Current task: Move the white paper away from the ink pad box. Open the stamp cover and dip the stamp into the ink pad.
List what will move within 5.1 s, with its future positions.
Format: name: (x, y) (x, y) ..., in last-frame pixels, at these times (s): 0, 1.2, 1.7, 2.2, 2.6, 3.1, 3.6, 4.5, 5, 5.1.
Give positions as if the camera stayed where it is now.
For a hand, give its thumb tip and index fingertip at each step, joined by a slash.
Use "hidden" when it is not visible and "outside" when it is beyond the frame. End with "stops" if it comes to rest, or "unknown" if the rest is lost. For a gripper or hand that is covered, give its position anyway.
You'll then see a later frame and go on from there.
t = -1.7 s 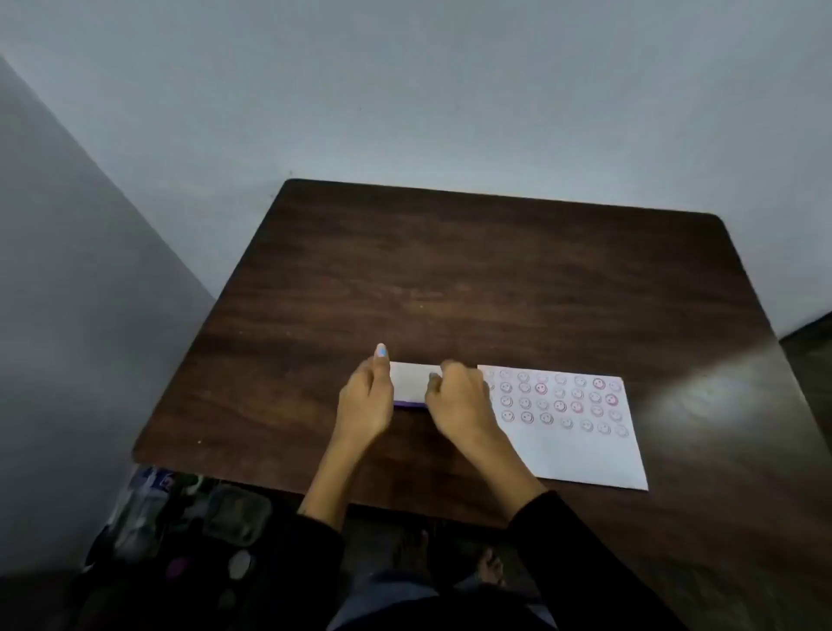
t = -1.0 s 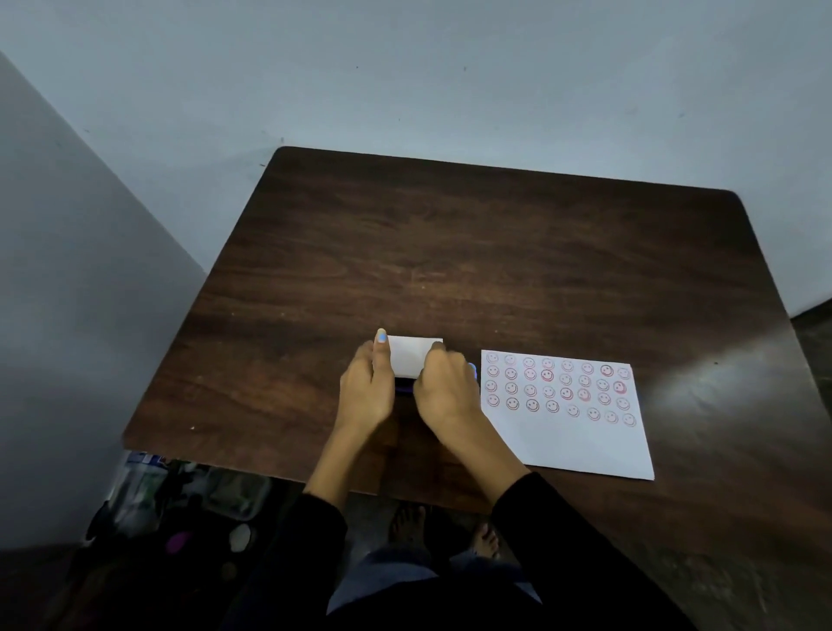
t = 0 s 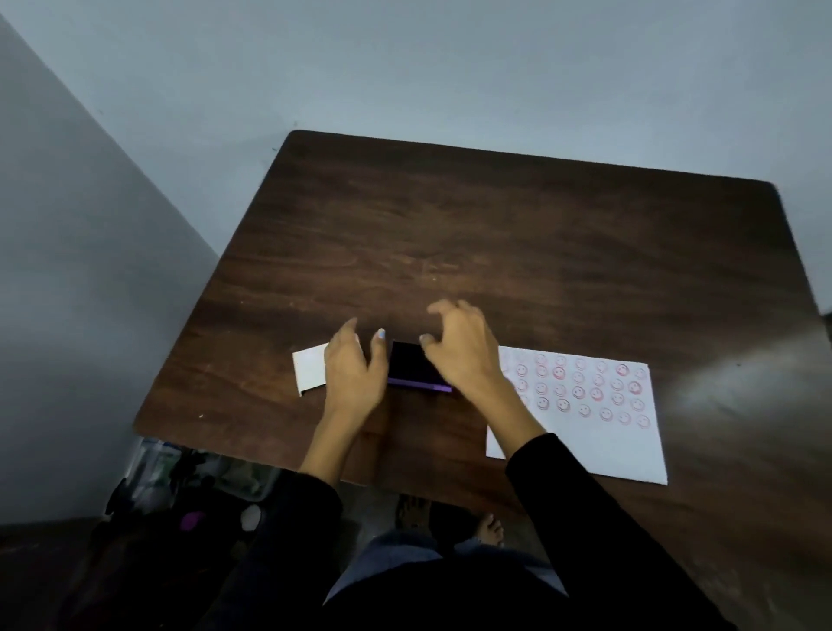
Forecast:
small blue stamp: hidden (481, 346) (499, 326) (512, 314) (466, 327) (417, 354) stops
round blue stamp cap: hidden (477, 359) (480, 372) (479, 407) stops
left hand: (377, 334)/(350, 320) (487, 363)/(473, 343) (487, 378)/(474, 349) (486, 408)/(460, 360) (423, 393)/(386, 320) (420, 390)/(406, 330) stops
right hand: (425, 335)/(431, 304) (476, 354)/(483, 345) (502, 323)/(501, 310) (515, 315)/(507, 308) (471, 322)/(467, 317) (415, 360)/(413, 343) (415, 363)/(417, 352) stops

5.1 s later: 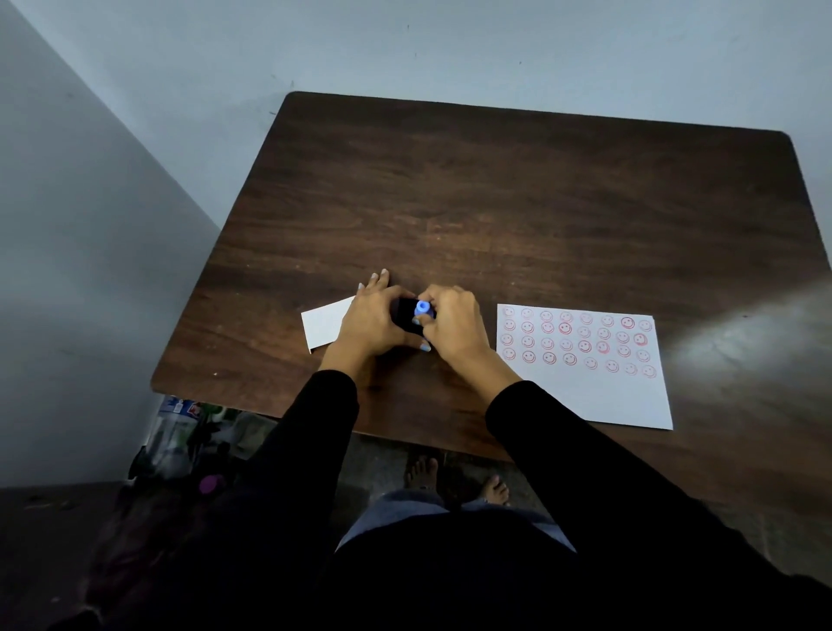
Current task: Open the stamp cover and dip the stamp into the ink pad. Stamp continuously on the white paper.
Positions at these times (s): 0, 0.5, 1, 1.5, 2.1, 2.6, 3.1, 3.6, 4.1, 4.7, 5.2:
small blue stamp: (422, 310) (567, 301) (574, 324) (565, 313) (545, 317) (526, 328) (521, 332) (522, 331) (521, 332) (522, 331) (624, 280)
left hand: (425, 346)/(412, 295) (470, 345)/(450, 296) (513, 366)/(505, 321) (520, 355)/(511, 297) (518, 360)/(512, 298) (513, 357)/(511, 299) (509, 354)/(510, 298) (508, 354)/(511, 298) (506, 354)/(511, 298) (510, 357)/(512, 299) (516, 351)/(506, 292)
right hand: (424, 315)/(424, 306) (567, 296)/(576, 291) (570, 323)/(581, 315) (572, 310)/(575, 306) (548, 315)/(555, 308) (523, 329)/(533, 318) (517, 337)/(526, 332) (512, 334)/(524, 334) (513, 334)/(525, 333) (513, 330)/(523, 330) (618, 267)/(623, 278)

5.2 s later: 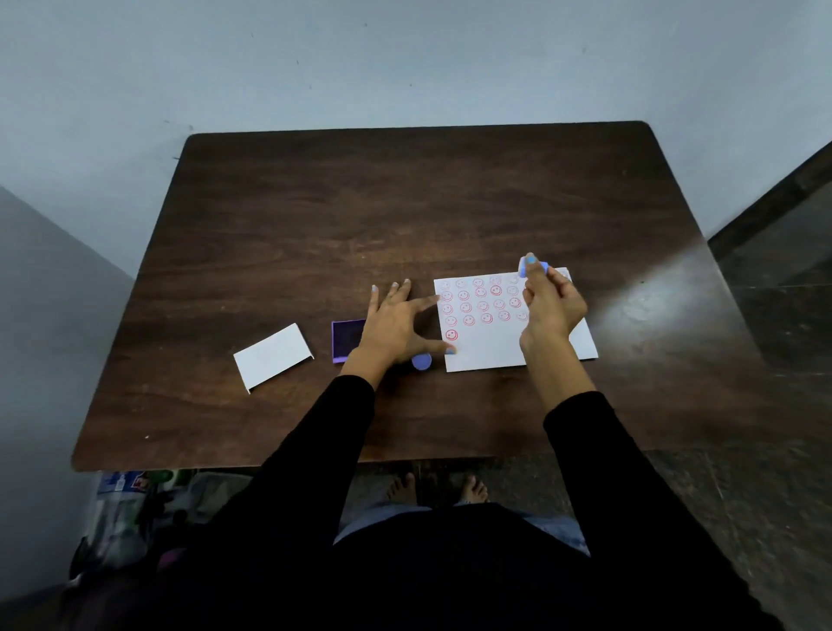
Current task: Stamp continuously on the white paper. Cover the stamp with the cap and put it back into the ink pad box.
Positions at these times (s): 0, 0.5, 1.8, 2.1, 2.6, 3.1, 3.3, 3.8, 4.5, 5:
white folded paper cover: (273, 356) (273, 356) (273, 356) (273, 356) (273, 356) (273, 356) (273, 356) (274, 353) (370, 331) (364, 333)
small blue stamp: (532, 267) (524, 261) (417, 277) (416, 280) (425, 309) (427, 317) stops
round blue stamp cap: (421, 360) (420, 355) (408, 284) (406, 288) (422, 317) (425, 325) stops
left hand: (453, 350)/(435, 296) (428, 366)/(418, 345) (415, 291)/(405, 275) (415, 296)/(405, 280) (377, 305)/(369, 282) (341, 302)/(328, 290) (262, 315)/(256, 321) (238, 352)/(234, 360) (335, 350)/(332, 332) (333, 354)/(325, 336)
right hand: (525, 256)/(531, 266) (520, 250)/(524, 258) (413, 278)/(414, 270) (410, 285)/(414, 276) (428, 317)/(418, 304) (424, 304)/(406, 267) (361, 315)/(348, 278) (306, 384)/(295, 330) (392, 338)/(396, 325) (393, 346)/(393, 330)

